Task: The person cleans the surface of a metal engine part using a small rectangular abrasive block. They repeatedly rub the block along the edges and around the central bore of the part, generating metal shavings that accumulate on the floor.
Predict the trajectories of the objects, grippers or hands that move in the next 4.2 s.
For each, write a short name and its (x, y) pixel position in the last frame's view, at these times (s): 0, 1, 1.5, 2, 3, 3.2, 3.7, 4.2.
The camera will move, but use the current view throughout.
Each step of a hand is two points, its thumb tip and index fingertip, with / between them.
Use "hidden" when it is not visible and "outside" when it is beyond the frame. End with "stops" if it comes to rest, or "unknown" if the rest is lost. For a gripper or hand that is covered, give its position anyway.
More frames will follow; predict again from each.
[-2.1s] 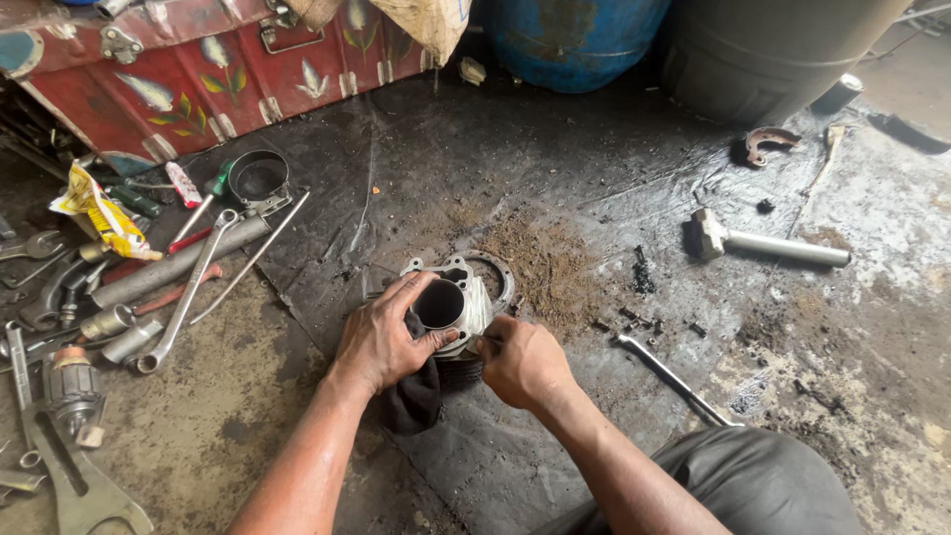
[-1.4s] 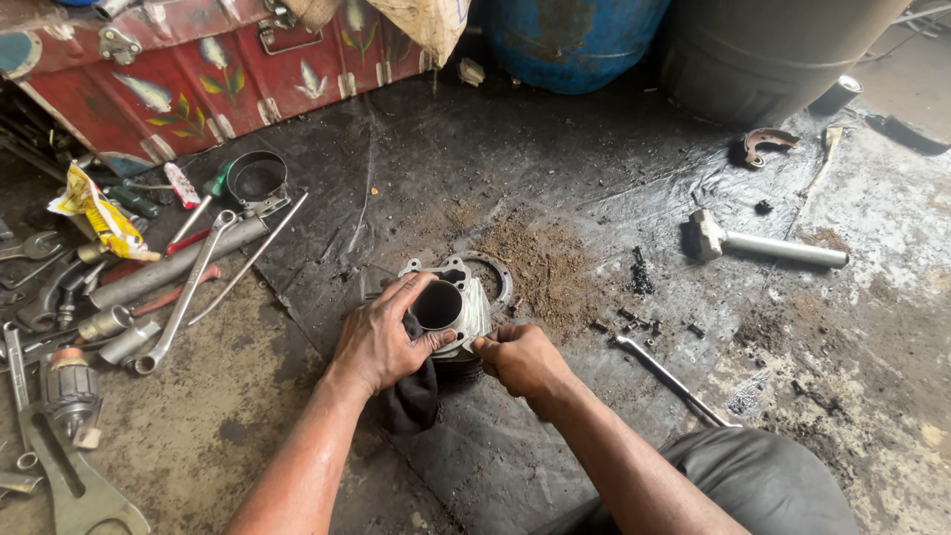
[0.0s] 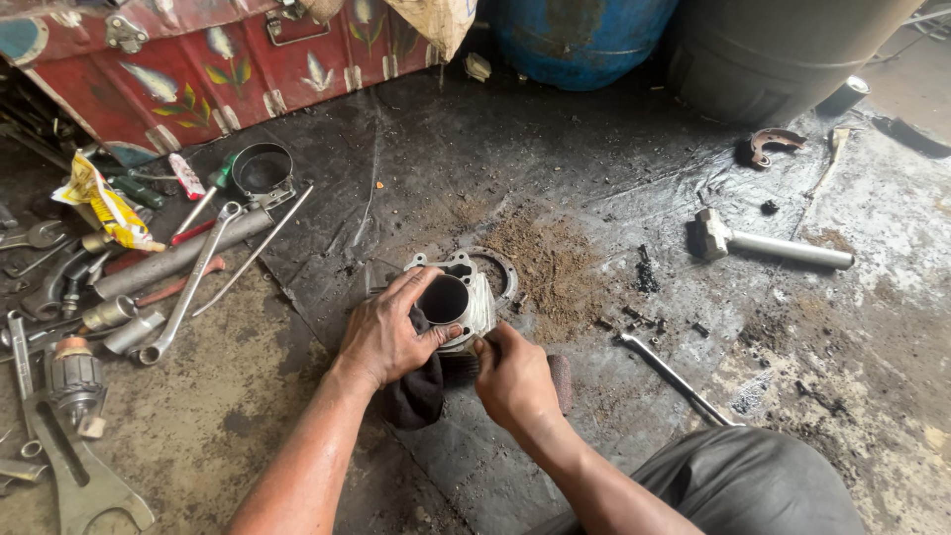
flat grey rectangular abrasive block: hidden (476, 335) (475, 347) (475, 335) (481, 333) (482, 334) (488, 318) (494, 310)
right hand: (478, 337)/(483, 342) (485, 328)/(486, 350) (477, 332)/(476, 348) (483, 327)/(483, 347) (483, 327)/(494, 330) (480, 329)/(487, 323) (493, 311)/(500, 304) (498, 315)/(503, 298)

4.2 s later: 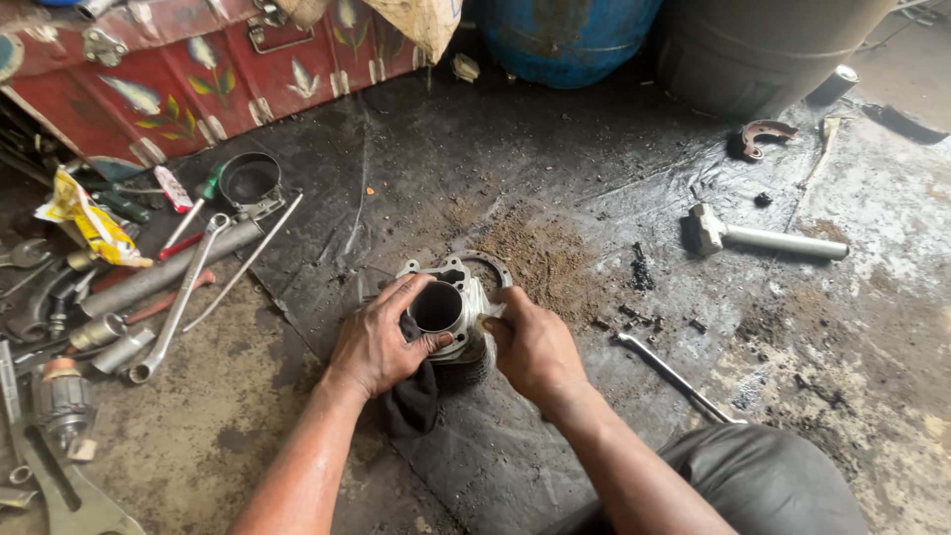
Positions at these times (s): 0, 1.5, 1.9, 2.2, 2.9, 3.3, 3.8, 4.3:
black cloth rag: (409, 400) (407, 400) (441, 402) stops
left hand: (454, 337)/(425, 272) (451, 335)/(424, 273) (458, 321)/(406, 275) stops
right hand: (494, 320)/(499, 303) (488, 325)/(488, 336) (486, 332)/(488, 329) (485, 339)/(479, 337) (483, 327)/(492, 332) (483, 323)/(491, 325) (509, 305)/(498, 307) (489, 327)/(481, 322)

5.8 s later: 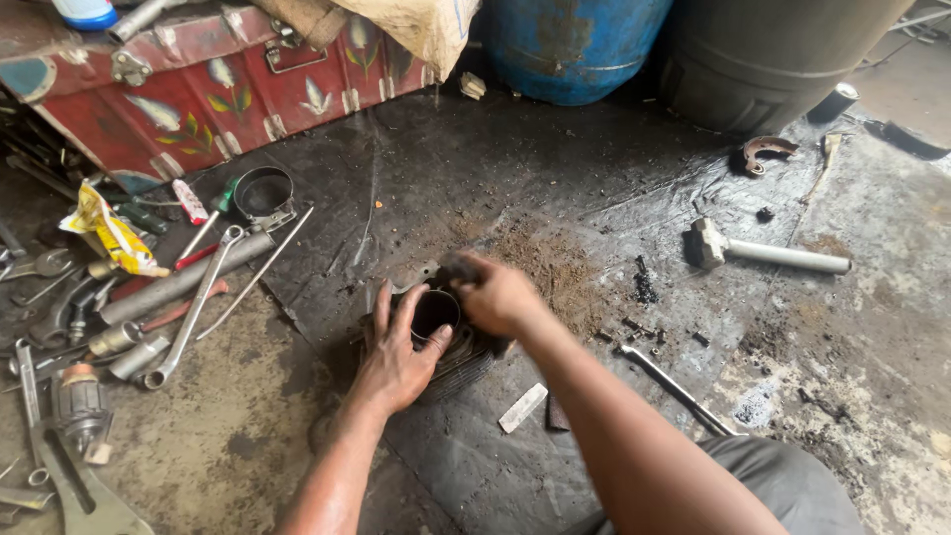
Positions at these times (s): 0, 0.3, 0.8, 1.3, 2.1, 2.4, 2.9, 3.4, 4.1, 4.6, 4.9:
finned metal engine cylinder: (441, 331) (436, 331) (438, 327) (441, 328) (458, 327) (445, 338) (442, 349) stops
flat grey rectangular abrasive block: (523, 407) (523, 407) (523, 407) (523, 407) (523, 407) (519, 408) (519, 343) (478, 326) (498, 310) stops
black cloth rag: (467, 285) (507, 438) (455, 274) (485, 280) (419, 328) (400, 320) (409, 338) stops
left hand: (450, 328)/(422, 280) (444, 333)/(415, 286) (445, 332)/(417, 283) (443, 336)/(417, 285) (439, 344)/(435, 315) (443, 334)/(391, 304) (450, 355)/(418, 300) (453, 360)/(431, 309) stops
right hand: (461, 285)/(451, 256) (485, 413)/(488, 414) (438, 281)/(447, 267) (481, 285)/(472, 265) (526, 338)/(465, 316) (530, 402)/(504, 392) (509, 366)/(514, 367) (480, 331)/(477, 322) stops

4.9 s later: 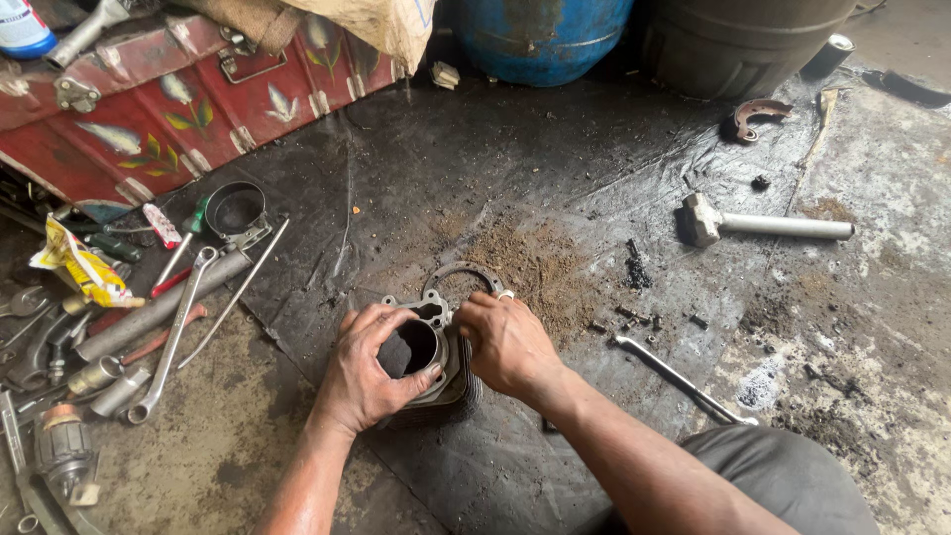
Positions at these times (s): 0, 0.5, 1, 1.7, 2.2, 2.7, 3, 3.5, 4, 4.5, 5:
flat grey rectangular abrasive block: (480, 309) (476, 301) (497, 320) (457, 326) (471, 330) (474, 313) (464, 324) (459, 334) (457, 331) (476, 311) (470, 309)
right hand: (467, 330)/(459, 326) (468, 333)/(454, 328) (503, 326)/(498, 334) (469, 329)/(457, 324) (463, 329)/(458, 332) (478, 306)/(480, 306) (465, 337)/(471, 314) (469, 339)/(475, 345) (465, 334)/(465, 333) (467, 321)/(461, 332) (458, 332)/(449, 338)

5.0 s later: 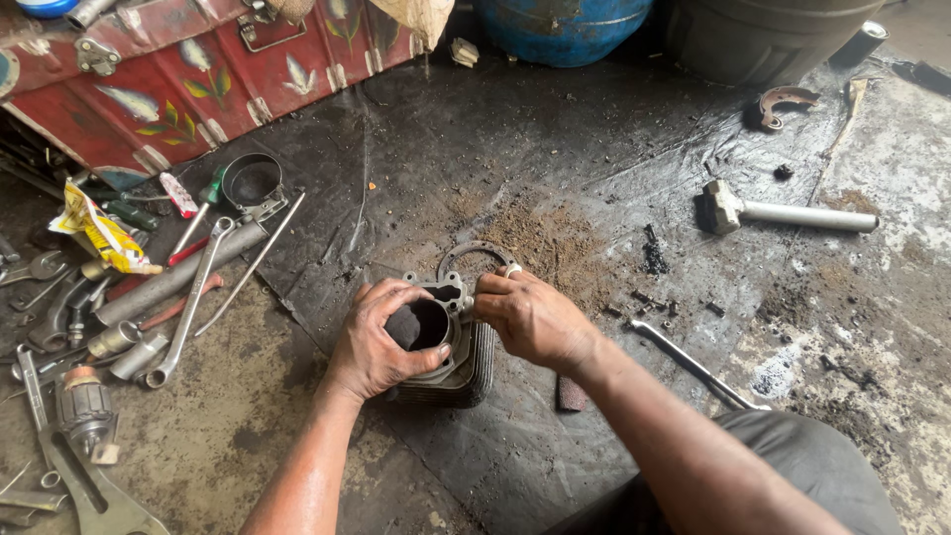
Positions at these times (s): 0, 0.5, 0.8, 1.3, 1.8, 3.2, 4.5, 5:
flat grey rectangular abrasive block: (487, 288) (523, 278) (507, 292) (476, 305) (479, 302) (473, 309) hidden hidden
right hand: (476, 310)/(465, 316) (501, 299)/(493, 298) (484, 305)/(481, 301) (477, 308)/(484, 329) (479, 301)/(487, 315) (476, 297)/(485, 331) (472, 306)/(484, 323) (471, 308)/(484, 320)

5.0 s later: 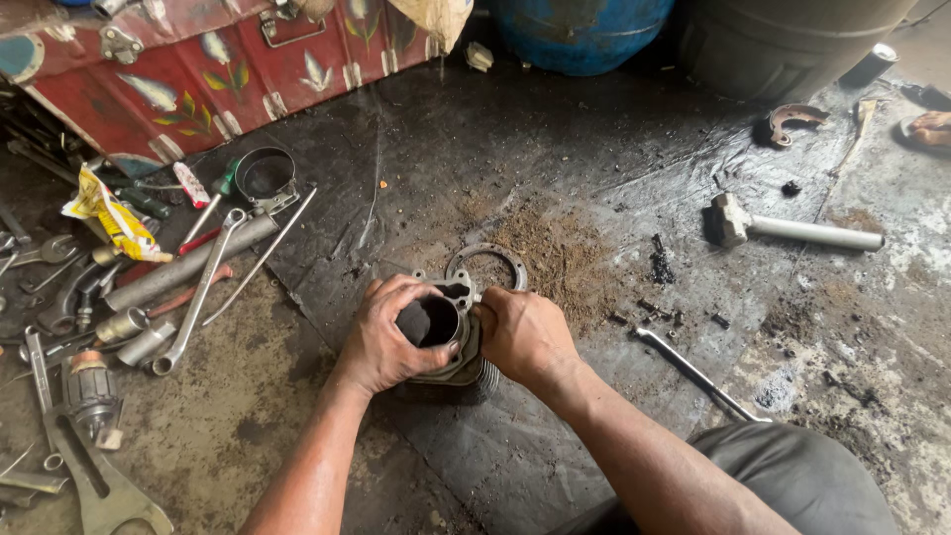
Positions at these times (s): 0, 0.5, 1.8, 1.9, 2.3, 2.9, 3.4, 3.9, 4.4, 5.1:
finned metal engine cylinder: (441, 336) (441, 336) (439, 337) (445, 336) (441, 341) (426, 320) (455, 334) (453, 334) (451, 348) (451, 348)
flat grey rectangular abrasive block: hidden (476, 316) hidden hidden hidden (481, 443) (481, 443) (481, 443) (481, 443) (460, 422)
black cloth rag: (413, 322) (410, 322) (415, 323) (421, 323) (407, 323) (501, 326) (492, 391) (451, 414) (416, 276) (288, 254)
left hand: (455, 352)/(436, 301) (459, 355)/(434, 298) (461, 351)/(438, 297) (468, 352)/(444, 296) (458, 353)/(434, 301) (481, 307)/(499, 237) (437, 315)/(455, 287) (428, 310)/(448, 285) (442, 263)/(430, 234) (302, 241)/(295, 217)
right hand: (479, 304)/(491, 317) (484, 320)/(492, 340) (487, 330)/(496, 357) (479, 333)/(493, 352) (487, 445)/(503, 452) (507, 303)/(489, 267) (487, 373)/(482, 341) (487, 443)/(482, 421) (497, 294)/(456, 254) (476, 440)/(490, 449)

